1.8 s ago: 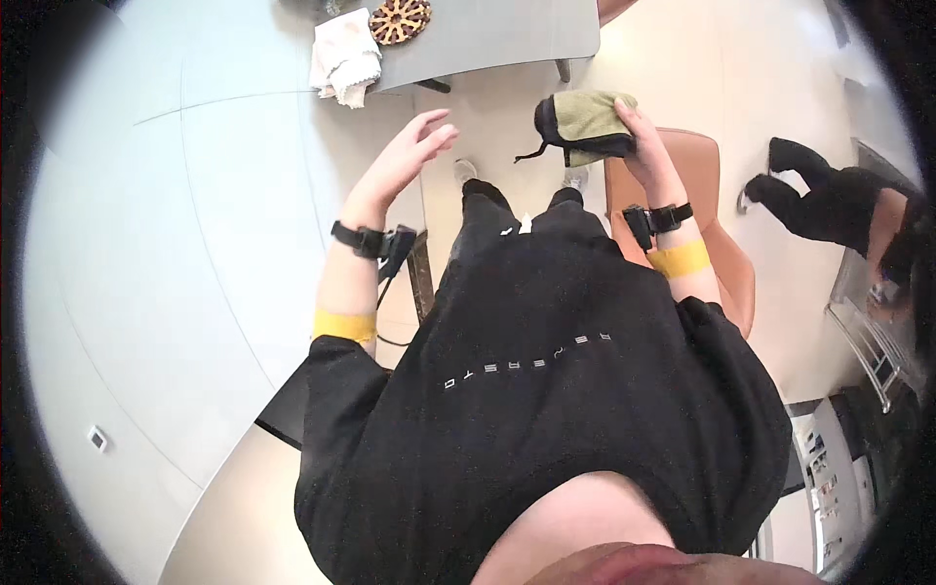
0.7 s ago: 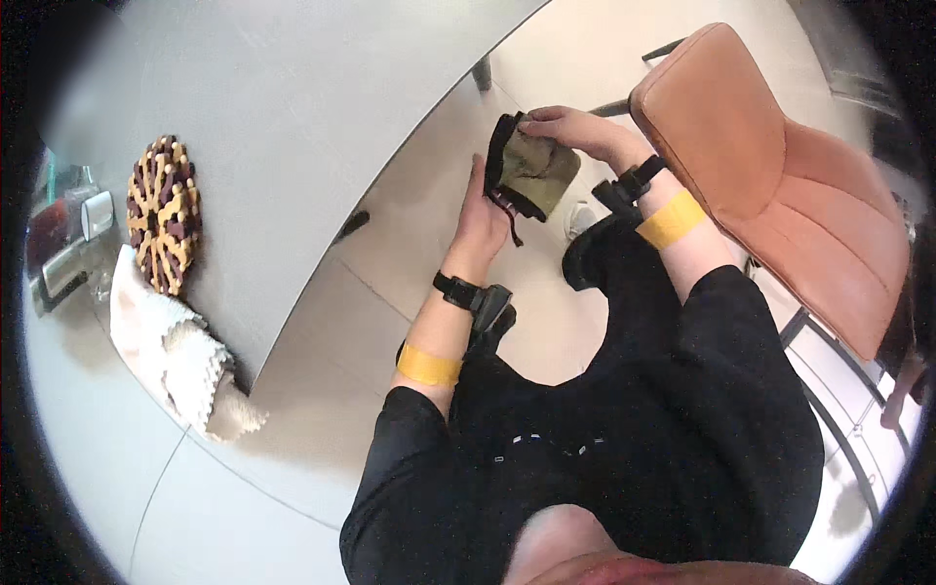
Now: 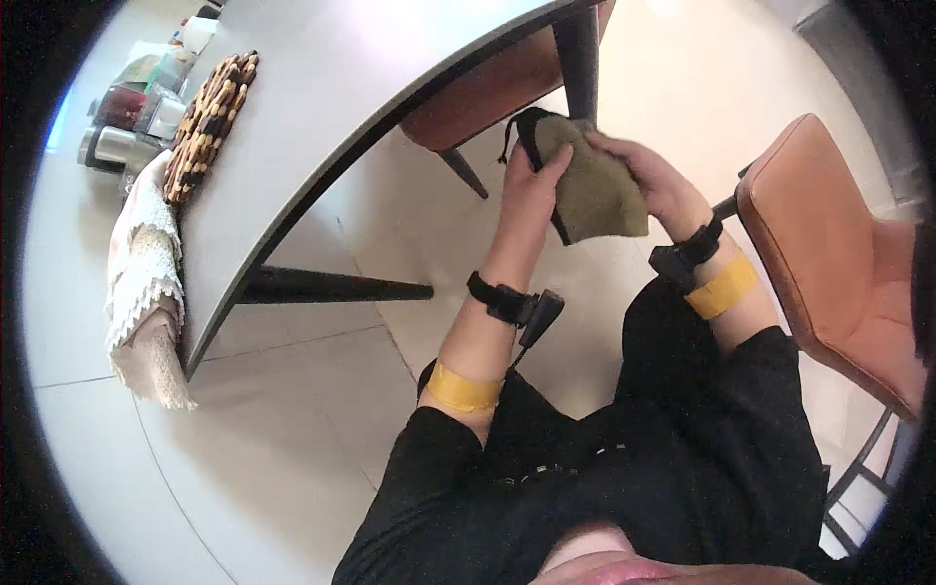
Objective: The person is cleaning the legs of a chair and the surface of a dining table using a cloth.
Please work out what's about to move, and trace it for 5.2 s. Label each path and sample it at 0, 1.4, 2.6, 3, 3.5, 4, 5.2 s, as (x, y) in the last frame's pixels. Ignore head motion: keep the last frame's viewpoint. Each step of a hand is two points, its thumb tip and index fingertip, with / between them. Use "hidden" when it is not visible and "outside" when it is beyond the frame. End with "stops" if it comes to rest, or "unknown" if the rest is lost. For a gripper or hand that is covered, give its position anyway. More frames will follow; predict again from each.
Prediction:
olive green cloth with black trim: (588, 181) (445, 69) (333, 156) (364, 124) (362, 130) (341, 153) (325, 172)
left hand: (564, 147)/(549, 127) (372, 132)/(369, 118) (332, 196)/(333, 137) (340, 191)/(334, 143) (333, 188)/(324, 148) (453, 188)/(377, 184) (323, 191)/(269, 194)
right hand: (592, 135)/(568, 145) (463, 56)/(450, 31) (367, 160)/(339, 141) (367, 200)/(333, 182) (331, 187)/(309, 155) (359, 155)/(334, 123) (469, 122)/(452, 102)

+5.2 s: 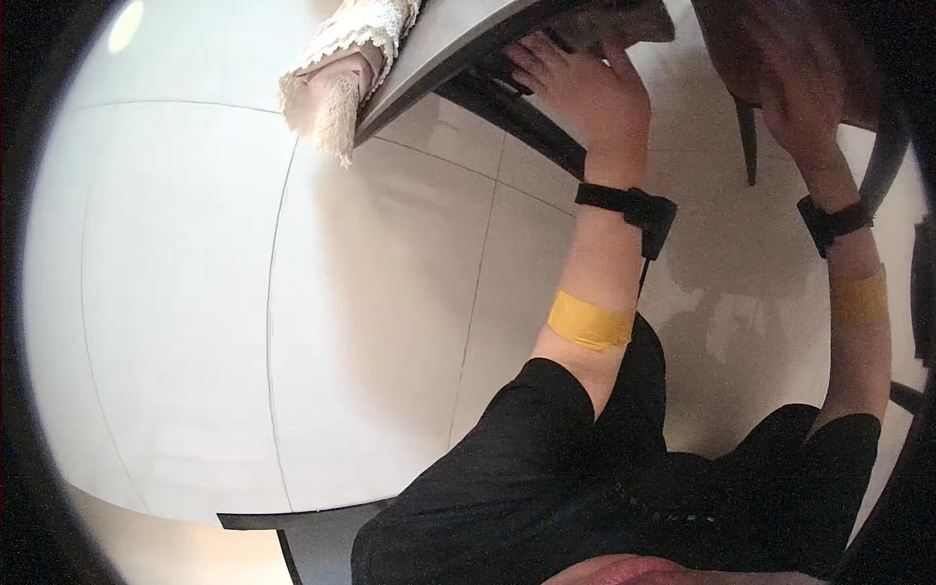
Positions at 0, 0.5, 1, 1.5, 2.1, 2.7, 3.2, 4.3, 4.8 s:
olive green cloth with black trim: (607, 26) (521, 86) (529, 96) (528, 31) (526, 34) (478, 87) (467, 98) (501, 113) (572, 162)
left hand: (598, 44)/(538, 17) (540, 82)/(472, 62) (545, 108)/(492, 83) (568, 41)/(507, 12) (569, 39)/(515, 7) (500, 97)/(442, 82) (479, 103)/(465, 103) (506, 116)/(487, 104) (583, 153)/(578, 140)
right hand: (776, 58)/(763, 27) (766, 78)/(748, 43) (745, 109)/(722, 71) (635, 79)/(612, 47) (646, 84)/(631, 48) (669, 117)/(653, 87) (678, 127)/(663, 98) (647, 204)/(624, 185) (650, 217)/(632, 195)

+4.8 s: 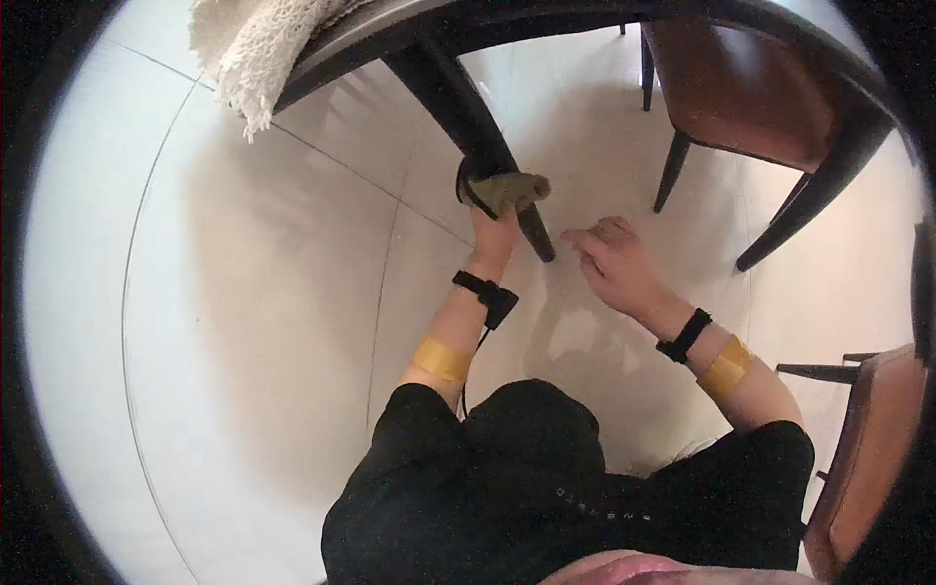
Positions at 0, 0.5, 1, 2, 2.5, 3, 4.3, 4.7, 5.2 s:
olive green cloth with black trim: (499, 190) (491, 161) (508, 182) (509, 217) (499, 218) (558, 64) (736, 75) (735, 75) (727, 69)
left hand: (514, 182)/(510, 167) (522, 168)/(499, 151) (532, 173)/(509, 160) (544, 217)/(534, 205) (524, 205)/(516, 181) (583, 90)/(575, 65) (720, 96)/(712, 59) (739, 72)/(734, 36) (747, 101)/(745, 55)
right hand: (588, 259)/(572, 235) (583, 266)/(567, 243) (605, 274)/(590, 257) (635, 289)/(620, 271) (612, 195)/(593, 170) (746, 102)/(763, 76) (681, 126)/(714, 64) (671, 132)/(712, 64) (713, 107)/(759, 56)

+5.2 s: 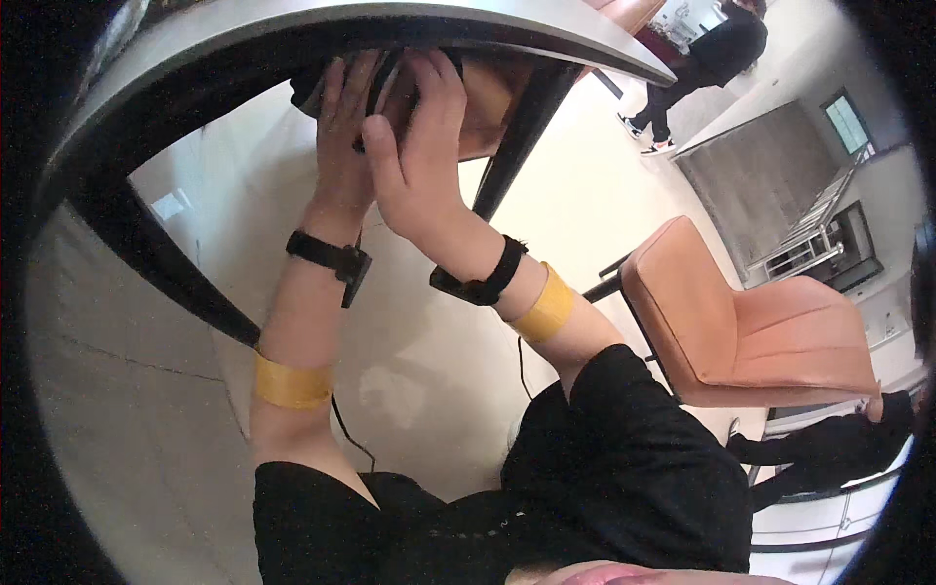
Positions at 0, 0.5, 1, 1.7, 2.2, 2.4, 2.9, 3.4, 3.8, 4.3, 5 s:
olive green cloth with black trim: (383, 88) (499, 65) (480, 67) (603, 94) (564, 128) (539, 154) (524, 136) (508, 163) (512, 145) (537, 102) (525, 104)
left hand: (409, 112)/(406, 68) (457, 131)/(472, 65) (447, 95)/(438, 35) (438, 107)/(436, 45) (456, 114)/(452, 46) (435, 105)/(428, 44) (472, 141)/(493, 94) (486, 177)/(497, 137) (502, 178)/(485, 179) (516, 123)/(490, 91) (467, 114)/(455, 121)
right hand: (366, 128)/(415, 61) (476, 86)/(502, 45) (447, 78)/(479, 31) (552, 104)/(549, 90) (548, 103)/(545, 89) (527, 120)/(515, 120) (500, 136)/(524, 113) (505, 147)/(521, 139) (497, 142)/(515, 130) (550, 104)/(545, 98) (557, 100)/(554, 96)

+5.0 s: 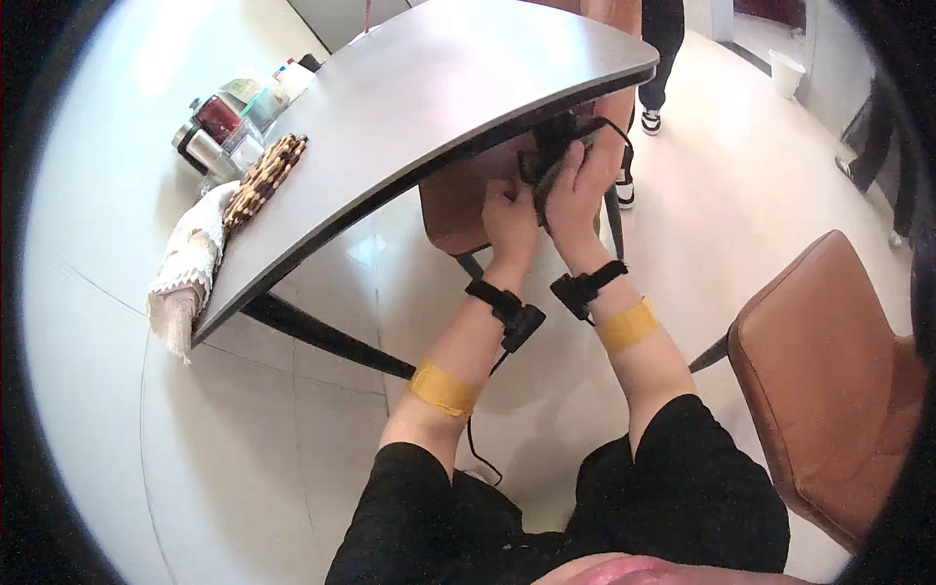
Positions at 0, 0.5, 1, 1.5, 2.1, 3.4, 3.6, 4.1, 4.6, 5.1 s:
olive green cloth with black trim: (563, 154) (550, 139) (573, 221) (565, 125) (585, 250) (586, 275) (586, 290) (587, 316) (587, 272) (553, 120)
left hand: (516, 182)/(518, 187) (565, 150)/(537, 134) (583, 233)/(559, 204) (560, 141)/(526, 119) (593, 257)/(572, 234) (595, 282)/(569, 259) (596, 296)/(577, 275) (594, 305)/(590, 296) (598, 277)/(584, 260) (572, 123)/(536, 98)
right hand: (574, 145)/(577, 139) (581, 116)/(586, 98) (601, 198)/(582, 191) (594, 130)/(577, 124) (603, 237)/(587, 246) (586, 273)/(589, 268) (590, 286)/(587, 288) (582, 295)/(573, 298) (588, 254)/(578, 259) (586, 87)/(565, 88)

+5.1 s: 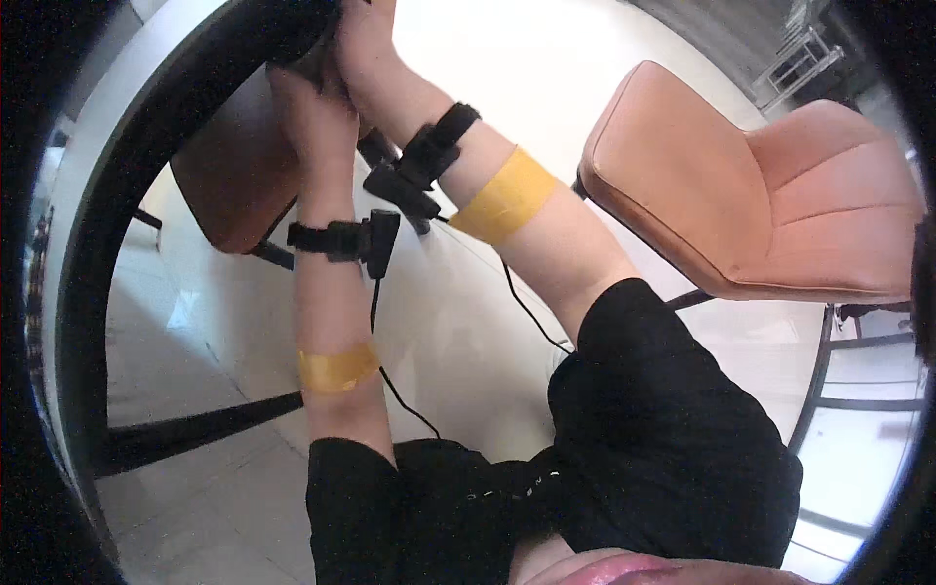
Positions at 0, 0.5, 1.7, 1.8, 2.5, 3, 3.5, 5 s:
olive green cloth with black trim: (316, 61) (382, 184) (381, 182) (359, 169) (364, 149) (318, 63) (368, 151) (442, 189)
left hand: (341, 53)/(293, 45) (403, 173)/(394, 160) (392, 189)/(375, 174) (372, 162)/(360, 149) (372, 156)/(359, 142) (317, 83)/(301, 71) (378, 161)/(349, 150) (400, 236)/(392, 226)
right hand: (348, 14)/(323, 26) (391, 163)/(381, 170) (393, 160)/(368, 171) (385, 136)/(355, 144) (372, 152)/(366, 133) (308, 69)/(330, 26) (380, 153)/(375, 143) (444, 143)/(442, 136)

